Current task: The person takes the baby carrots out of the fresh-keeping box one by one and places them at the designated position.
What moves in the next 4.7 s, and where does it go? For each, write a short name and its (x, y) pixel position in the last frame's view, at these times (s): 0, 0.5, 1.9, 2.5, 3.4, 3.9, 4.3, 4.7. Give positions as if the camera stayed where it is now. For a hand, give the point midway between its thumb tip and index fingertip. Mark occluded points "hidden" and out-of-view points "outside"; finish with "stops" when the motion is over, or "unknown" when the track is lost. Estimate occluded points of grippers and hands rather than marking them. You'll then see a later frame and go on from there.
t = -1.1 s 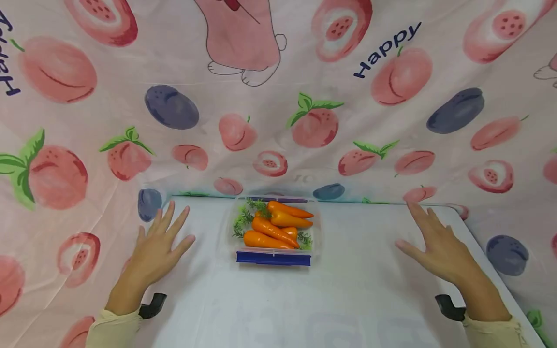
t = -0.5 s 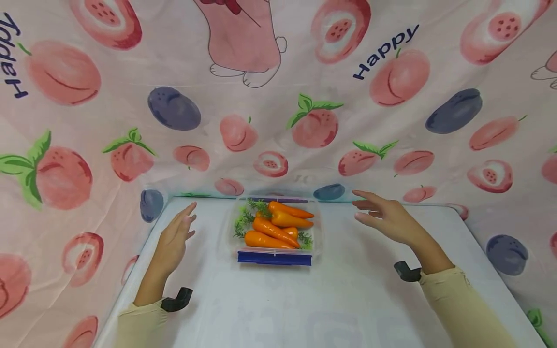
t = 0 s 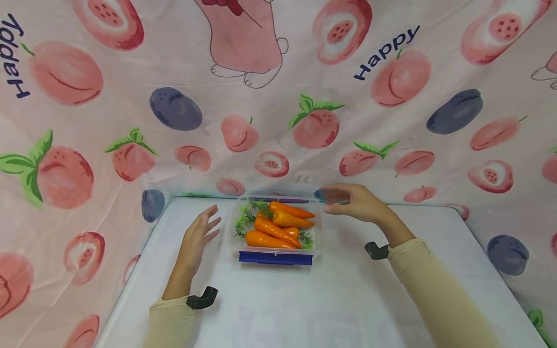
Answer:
orange carrot with green top: (291, 220) (291, 220) (292, 221) (292, 222) (289, 220) (291, 213) (299, 209) (311, 206)
left hand: (214, 210) (228, 213) (235, 215) stops
right hand: (323, 200) (297, 203) (277, 217) (279, 219) (276, 211) (281, 198) (293, 190) (308, 185)

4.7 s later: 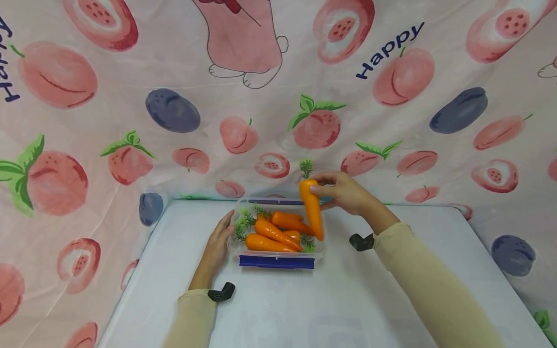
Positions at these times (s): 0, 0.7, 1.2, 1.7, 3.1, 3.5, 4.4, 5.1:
orange carrot with green top: (312, 208) (337, 218) (346, 225) (346, 228) (341, 238) (341, 237) (340, 236) (337, 233)
right hand: (309, 187) (334, 190) (346, 196) (346, 205) (341, 216) stops

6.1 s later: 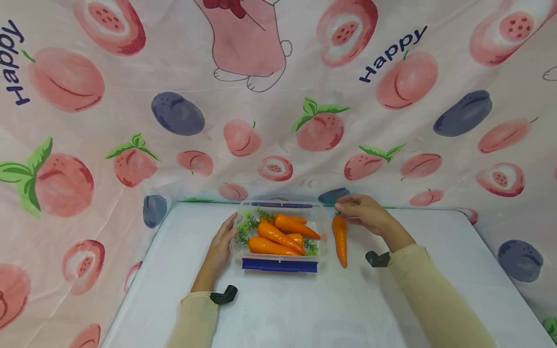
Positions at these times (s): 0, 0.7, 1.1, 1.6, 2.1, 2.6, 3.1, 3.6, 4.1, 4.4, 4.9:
right hand: (337, 204) (308, 200) (293, 202) (282, 210) (280, 218) (280, 220) (280, 220) (280, 218) (279, 216) (279, 214) (283, 210)

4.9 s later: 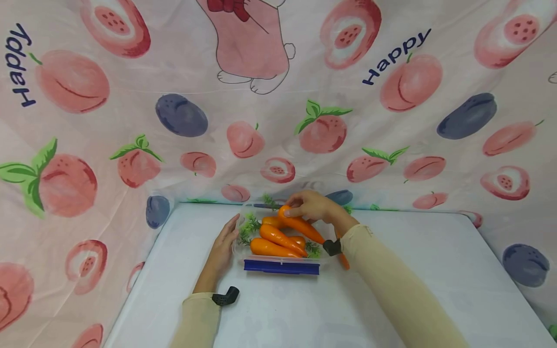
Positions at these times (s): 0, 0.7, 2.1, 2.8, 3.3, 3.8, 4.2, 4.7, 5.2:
orange carrot with green top: (301, 224) (307, 225) (326, 223) (332, 225) (340, 229) (346, 233) (351, 236) (357, 238) (359, 239)
right hand: (286, 212) (293, 209) (320, 204) (329, 205) (336, 209) (342, 212) (349, 215) (357, 217) (360, 218)

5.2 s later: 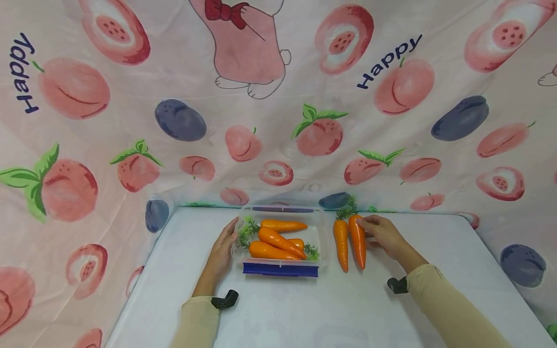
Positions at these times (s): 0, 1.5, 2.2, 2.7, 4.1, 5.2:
right hand: (358, 220) (358, 227) (360, 227) (362, 226) (342, 215) (301, 207)

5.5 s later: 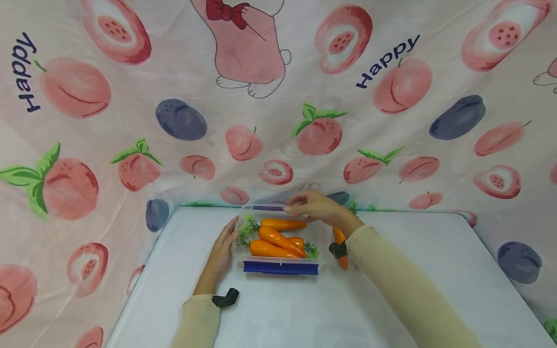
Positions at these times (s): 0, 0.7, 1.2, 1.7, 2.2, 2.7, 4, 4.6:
orange carrot with green top: (279, 239) (279, 239) (279, 239) (280, 241) (281, 242) (281, 241) (283, 231) (291, 228)
right hand: (287, 208) (269, 216) (267, 224) (267, 228) (266, 231) (268, 232) (269, 218) (277, 213)

